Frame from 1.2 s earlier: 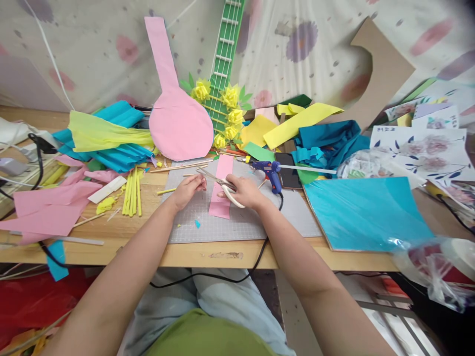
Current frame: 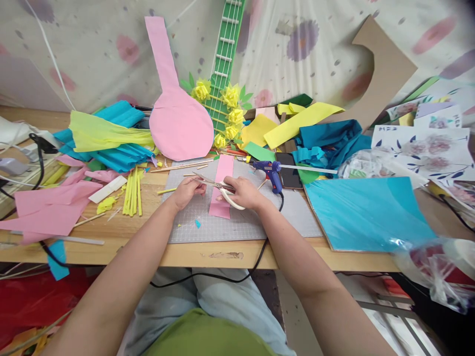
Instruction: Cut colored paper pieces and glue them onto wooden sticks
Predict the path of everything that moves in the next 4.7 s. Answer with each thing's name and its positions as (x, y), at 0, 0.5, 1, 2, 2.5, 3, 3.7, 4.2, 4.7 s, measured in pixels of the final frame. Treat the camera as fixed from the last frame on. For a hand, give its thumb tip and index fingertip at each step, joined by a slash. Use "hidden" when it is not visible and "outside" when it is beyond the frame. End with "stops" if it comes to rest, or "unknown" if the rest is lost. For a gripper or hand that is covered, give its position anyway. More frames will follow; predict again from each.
left hand: (206, 181)/(201, 191) (206, 180)/(200, 189) (206, 177)/(202, 188) (204, 179)/(203, 180) (203, 178)/(202, 178) (204, 181)/(201, 183) stops

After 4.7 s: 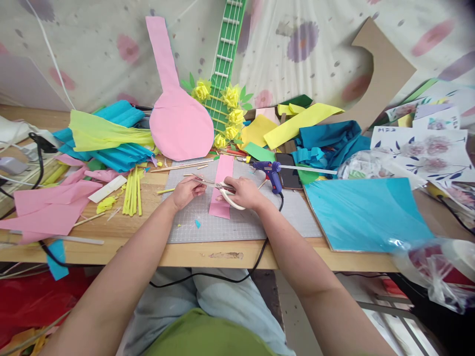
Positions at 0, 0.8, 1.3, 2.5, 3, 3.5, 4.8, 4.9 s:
white-handled scissors: (223, 189) (227, 182) (235, 175) (234, 168) (237, 169) (242, 168) (252, 176) (252, 176)
short wooden stick: (193, 176) (192, 176) (184, 175) (185, 173) (176, 167) (173, 167) (192, 165) (191, 164)
left hand: (205, 181)/(201, 184) (204, 175)/(202, 185) (188, 164)/(186, 176) (188, 170)/(190, 167) (182, 165)/(178, 163) (178, 172)/(178, 169) (196, 161)/(198, 165) (196, 161)/(197, 167)
right hand: (217, 197)/(226, 191) (222, 187)/(231, 185) (230, 179)/(239, 181) (234, 181)/(240, 181) (234, 180)/(240, 181) (239, 182)/(245, 179) (215, 205)/(218, 181) (209, 200)/(218, 179)

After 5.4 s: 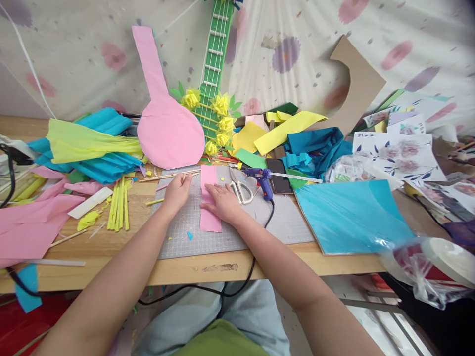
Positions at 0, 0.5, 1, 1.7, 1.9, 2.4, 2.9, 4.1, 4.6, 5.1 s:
pink paper strip: (210, 198) (217, 175) (215, 180) (214, 192) (214, 192) (215, 192) (213, 191) (200, 182) (216, 186) (220, 182)
blue hot glue gun: (262, 178) (262, 178) (262, 178) (262, 178) (262, 178) (262, 178) (262, 178) (272, 165) (250, 167) (242, 168)
short wooden stick: (186, 177) (197, 186) (192, 177) hidden hidden hidden hidden hidden (196, 179) (205, 181)
left hand: (191, 175)/(185, 185) (211, 191)/(207, 190) (197, 177)/(197, 182) (207, 184)/(204, 186) (208, 187)/(206, 186) (212, 189)/(210, 186) (203, 185)/(202, 185) (178, 178)/(166, 170) (202, 182)/(201, 182) (211, 186)/(209, 174)
right hand: (202, 203)/(205, 187) (224, 176)/(227, 165) (214, 187)/(215, 188) (214, 188)/(217, 196) (214, 189)/(217, 197) (215, 190)/(219, 198) (217, 187)/(219, 189) (262, 170)/(264, 172) (246, 172)/(241, 173) (241, 174)/(233, 172)

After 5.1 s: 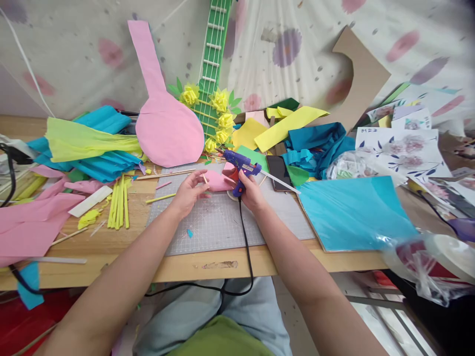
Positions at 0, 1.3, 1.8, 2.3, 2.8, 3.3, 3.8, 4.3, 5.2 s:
pink paper strip: (219, 180) (227, 179) (221, 195) stops
blue hot glue gun: (241, 165) (256, 163) (234, 180) (231, 182) (231, 181) (233, 180) (234, 177) (253, 167) (261, 176)
short wooden stick: (204, 179) (179, 167) (198, 182) (200, 184) (202, 186) (203, 188) (204, 189) (204, 189) (204, 179)
left hand: (211, 184)/(208, 171) (182, 171)/(181, 158) (199, 182)/(200, 178) (201, 184)/(202, 180) (202, 185)/(204, 182) (203, 187)/(205, 184) (204, 189)/(206, 186) (204, 190)/(207, 186) (205, 181)/(204, 178)
right hand: (240, 171)/(232, 170) (253, 165)/(248, 174) (232, 186)/(237, 193) (230, 189)/(237, 196) (230, 188)/(237, 196) (231, 186)/(238, 194) (232, 184)/(238, 192) (248, 171)/(250, 182) (241, 186)/(249, 192)

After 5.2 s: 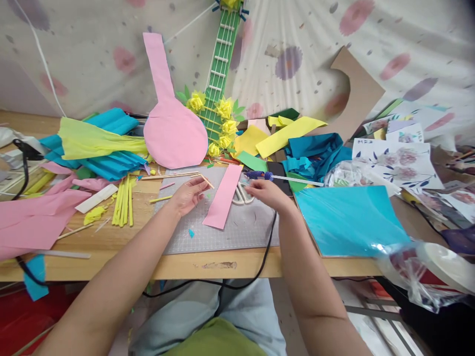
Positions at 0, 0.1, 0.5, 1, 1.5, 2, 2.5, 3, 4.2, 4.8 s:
pink paper strip: (223, 196) (223, 196) (223, 196) (223, 196) (212, 187) (214, 192) (222, 176) (223, 174) stops
short wooden stick: (207, 181) (209, 182) (210, 186) (229, 179) (232, 176) (220, 184) (235, 171) (210, 186) stops
left hand: (209, 184)/(207, 180) (210, 184)/(208, 181) (210, 186)/(208, 184) (216, 195)/(209, 197) (211, 188)/(209, 188) (217, 187)/(214, 187) (211, 184)/(212, 183) (212, 187)/(217, 186) (212, 184)/(214, 181) (212, 184)/(216, 180)
right hand: (242, 189)/(249, 196) (228, 185)/(229, 191) (212, 187)/(215, 191) (231, 180)/(231, 184) (233, 177)/(233, 182) (220, 183)/(220, 189) (236, 174)/(234, 177) (214, 187)/(215, 193) (219, 186)/(223, 188) (212, 187)/(224, 186)

